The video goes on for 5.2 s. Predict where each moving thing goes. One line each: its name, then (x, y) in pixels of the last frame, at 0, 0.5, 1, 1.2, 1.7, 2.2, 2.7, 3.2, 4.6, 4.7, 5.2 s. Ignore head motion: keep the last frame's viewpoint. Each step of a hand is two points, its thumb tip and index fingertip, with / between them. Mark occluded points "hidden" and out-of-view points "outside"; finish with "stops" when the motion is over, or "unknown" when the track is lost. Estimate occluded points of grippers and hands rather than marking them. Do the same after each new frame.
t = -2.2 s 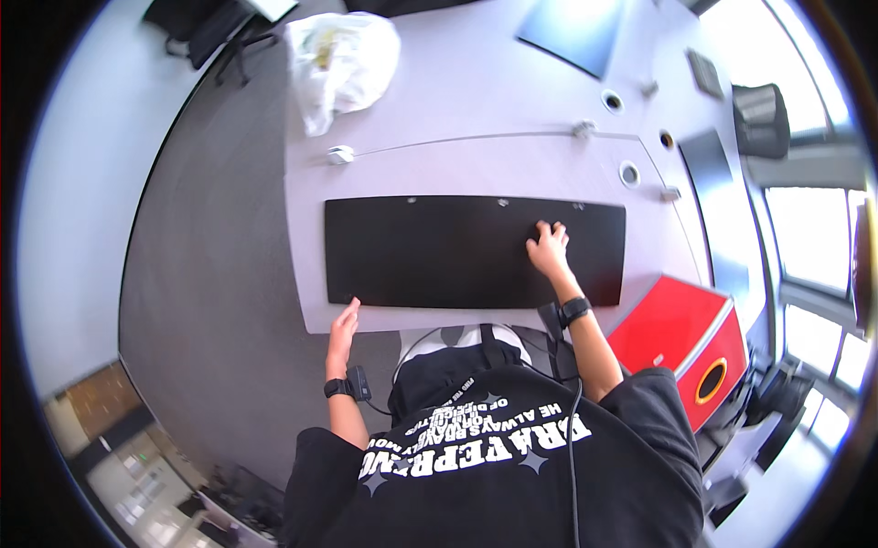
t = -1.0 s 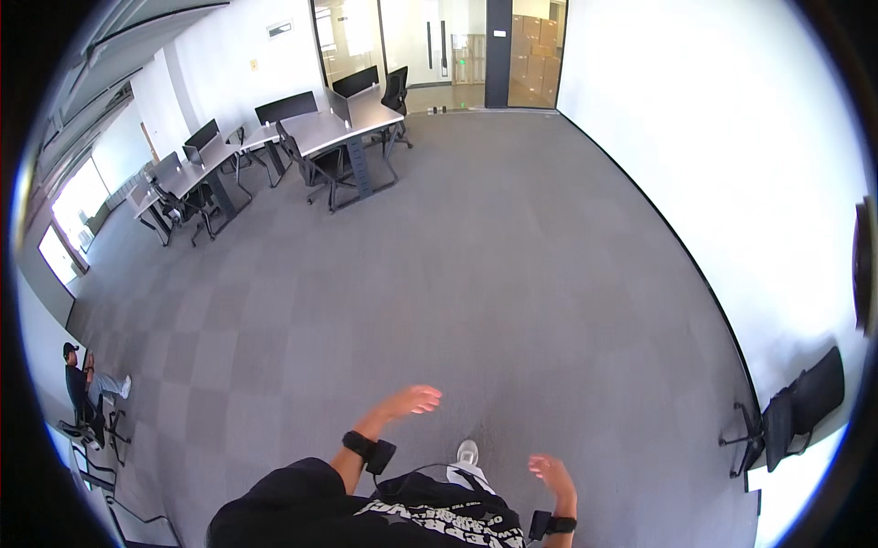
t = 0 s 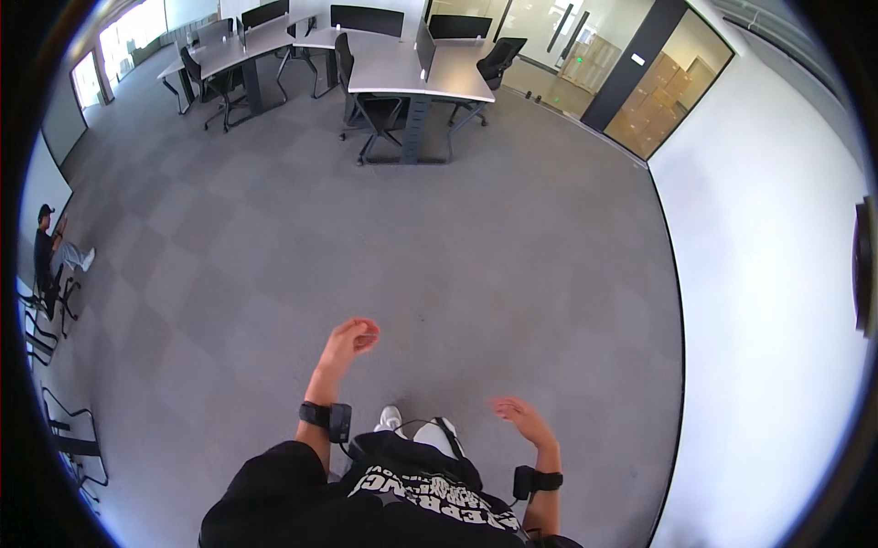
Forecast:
left hand: (359, 323)/(369, 322) (357, 203)/(365, 204) (365, 147)/(368, 148) (394, 106)/(396, 109) (445, 53)/(436, 49) (429, 55)/(416, 49) (421, 48)/(415, 48) (415, 60)/(406, 50) (427, 50)/(422, 48) (427, 50)/(423, 47) (430, 61)/(427, 69)
right hand: (504, 408)/(494, 403) (529, 252)/(521, 256) (506, 177)/(498, 182) (523, 164)/(518, 169) (564, 154)/(559, 160) (564, 120)/(561, 124) (547, 92)/(544, 96) (533, 83)/(530, 86) (454, 32)/(450, 34) (444, 27)/(439, 29) (412, 20)/(408, 23)

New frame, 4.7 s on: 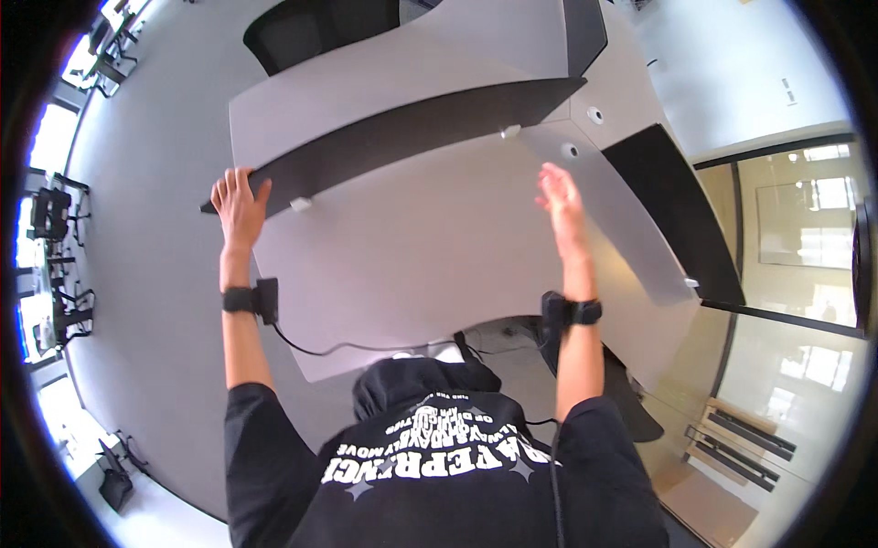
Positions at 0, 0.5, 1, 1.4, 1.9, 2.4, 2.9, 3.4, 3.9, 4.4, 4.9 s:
black desk divider panel: (398, 133) (412, 132) (418, 127) (412, 135) (383, 144) (376, 137) (341, 107) (407, 266) (438, 278) (441, 270) (433, 265)
left hand: (265, 181)/(249, 171) (198, 218)/(188, 222) (213, 212)/(215, 207) (216, 213)/(217, 209) (207, 198)/(219, 200) (204, 213)/(217, 208) (172, 196)/(187, 188) (223, 300)/(234, 304) (259, 292)/(270, 301) (267, 277)/(275, 292) (276, 278)/(279, 286)
right hand: (548, 177)/(546, 167) (568, 76)/(579, 78) (568, 77)/(571, 84) (575, 79)/(574, 85) (600, 83)/(594, 89) (609, 54)/(602, 56) (664, 22)/(643, 20) (627, 143)/(614, 150) (599, 176)/(591, 193) (584, 175)/(580, 192) (562, 173)/(560, 186)

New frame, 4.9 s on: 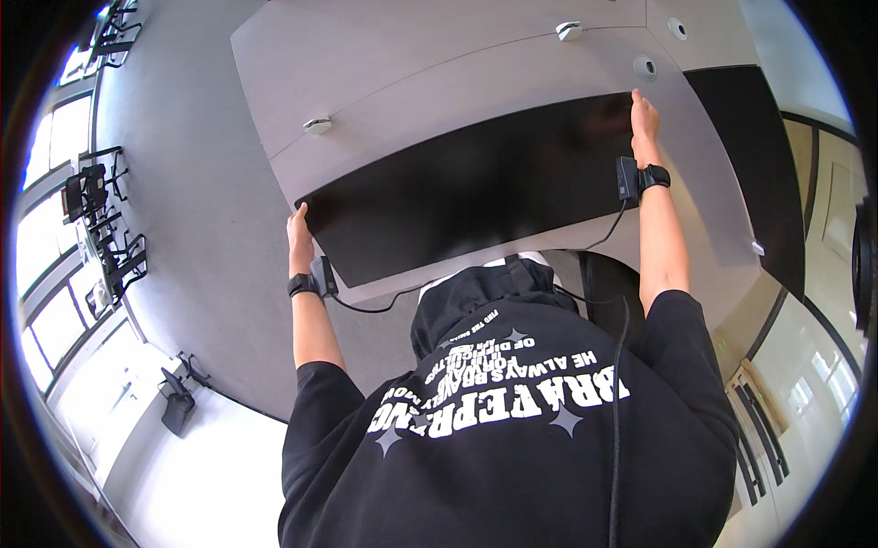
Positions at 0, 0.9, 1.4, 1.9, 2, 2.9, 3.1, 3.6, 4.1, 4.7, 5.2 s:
black desk divider panel: (473, 185) (472, 181) (488, 169) stops
black mesh office chair: (608, 281) (608, 281) (608, 281) (608, 281) (608, 281) (634, 384) (641, 369) (649, 370) (651, 356) stops
left hand: (304, 205)/(310, 210) (328, 208)/(316, 198) (342, 219)/(329, 198) (347, 197)/(340, 180) (366, 201)/(362, 180) (631, 420)/(638, 418) (657, 403)/(659, 394) (670, 397)/(681, 390) (667, 377)/(672, 368) (711, 342)/(712, 329) (717, 369)/(717, 358)
right hand: (634, 91)/(630, 105) (589, 135)/(607, 115) (465, 246)/(461, 239) (473, 327)/(472, 317) (493, 351)/(493, 339) (536, 449)/(537, 442) (569, 450)/(572, 443) (625, 439)/(626, 432) (676, 418)/(676, 411) (749, 358)/(760, 344) (783, 265)/(791, 252)

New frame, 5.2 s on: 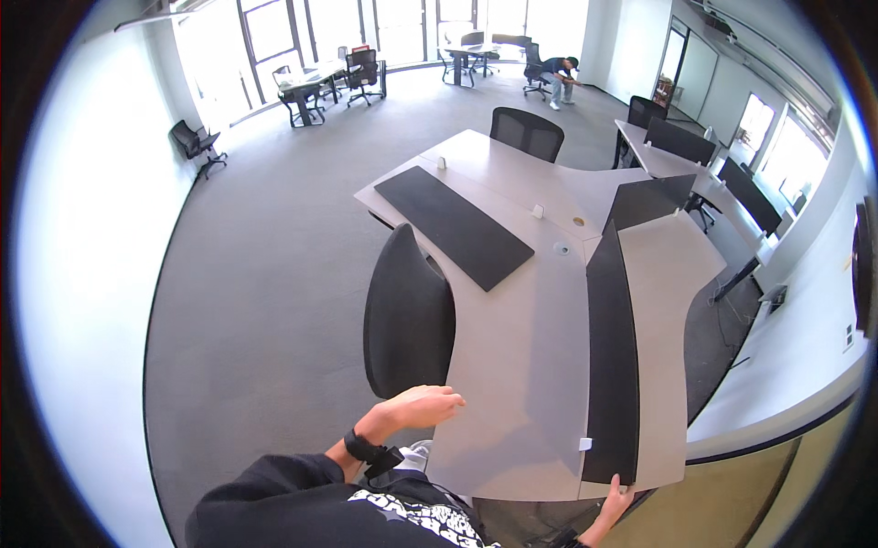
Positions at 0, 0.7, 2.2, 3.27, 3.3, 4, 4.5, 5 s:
black desk divider panel: (613, 356) (628, 365) (580, 468) (311, 275) (308, 273) (354, 213) (416, 198) (439, 201)
left hand: (452, 414)/(462, 405) (442, 445)/(450, 434) (510, 417)/(531, 429) (212, 274)/(218, 267) (209, 269)/(216, 263) (281, 195)/(285, 194) (357, 170)/(361, 168) (397, 170)/(401, 171)
right hand: (619, 478)/(638, 474) (641, 451)/(641, 454) unknown

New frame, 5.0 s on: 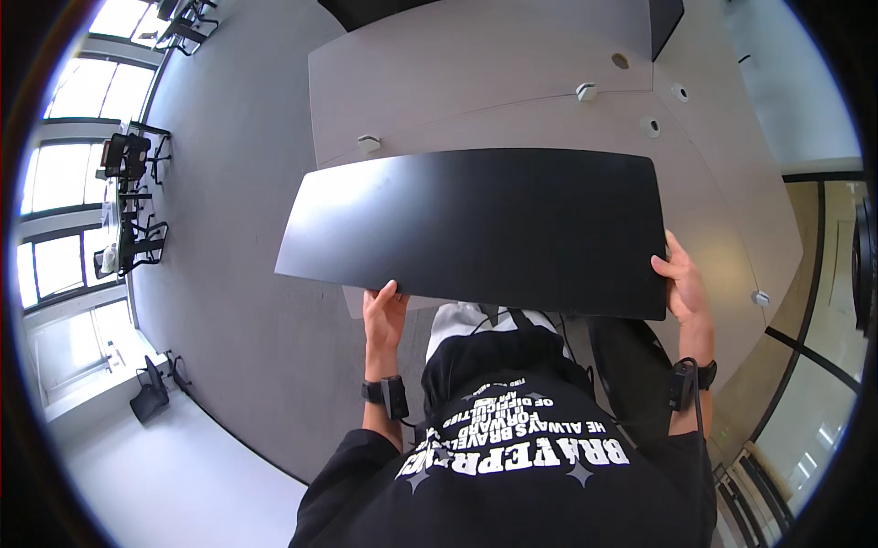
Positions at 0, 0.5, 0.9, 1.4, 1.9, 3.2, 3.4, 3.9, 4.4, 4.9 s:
black desk divider panel: (480, 229) (473, 227) (488, 233) (539, 238) (514, 242) (470, 237) (477, 240) (484, 233) (487, 230) (480, 226)
left hand: (391, 283)/(385, 267) (411, 284)/(410, 269) (417, 287)/(419, 275) (402, 270)/(405, 267) (400, 261)/(411, 257) (444, 281)/(452, 280) (447, 281)/(455, 281) (440, 286)/(459, 291) (401, 269)/(412, 265) (369, 283)/(342, 271)
right hand: (653, 258)/(647, 224) (650, 264)/(649, 236) (648, 280)/(645, 263) (646, 278)/(637, 264) (663, 278)/(660, 257) (512, 227)/(507, 215) (436, 177)/(432, 166) (618, 210)/(619, 210) (619, 225)/(650, 232) (619, 224)/(653, 213)

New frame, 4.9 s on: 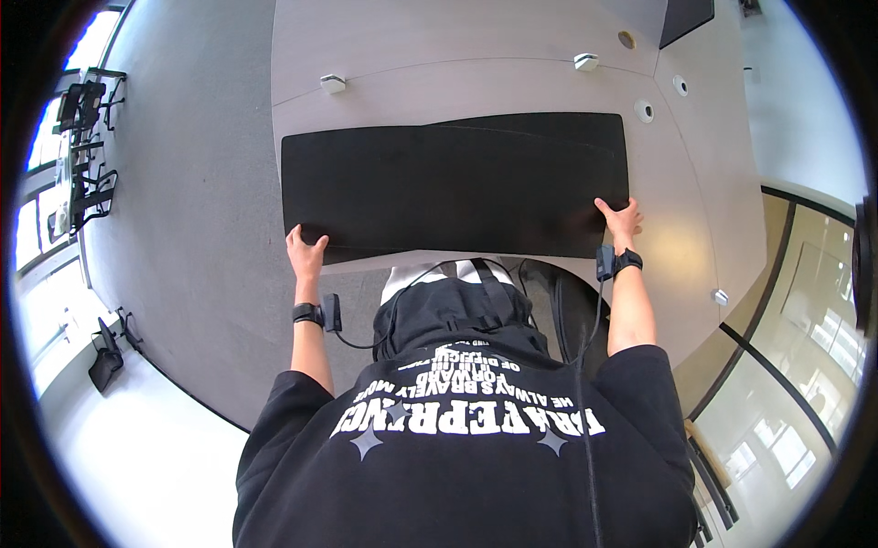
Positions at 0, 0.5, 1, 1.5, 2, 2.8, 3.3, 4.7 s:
black desk divider panel: (456, 188) (467, 179) (467, 182) (466, 182) (447, 180) (462, 169) stops
left hand: (325, 238)/(296, 224) (326, 242)/(301, 228) (328, 254)/(311, 245) (325, 256)/(316, 251) (329, 259)/(326, 251) (240, 378)/(242, 371) (186, 337)/(188, 330) outside
right hand: (597, 203)/(632, 198) (615, 180)/(630, 198) (618, 182)/(634, 186) (619, 180)/(636, 180) (579, 181)/(605, 171) (360, 229)/(360, 207) (355, 186)/(365, 185) outside

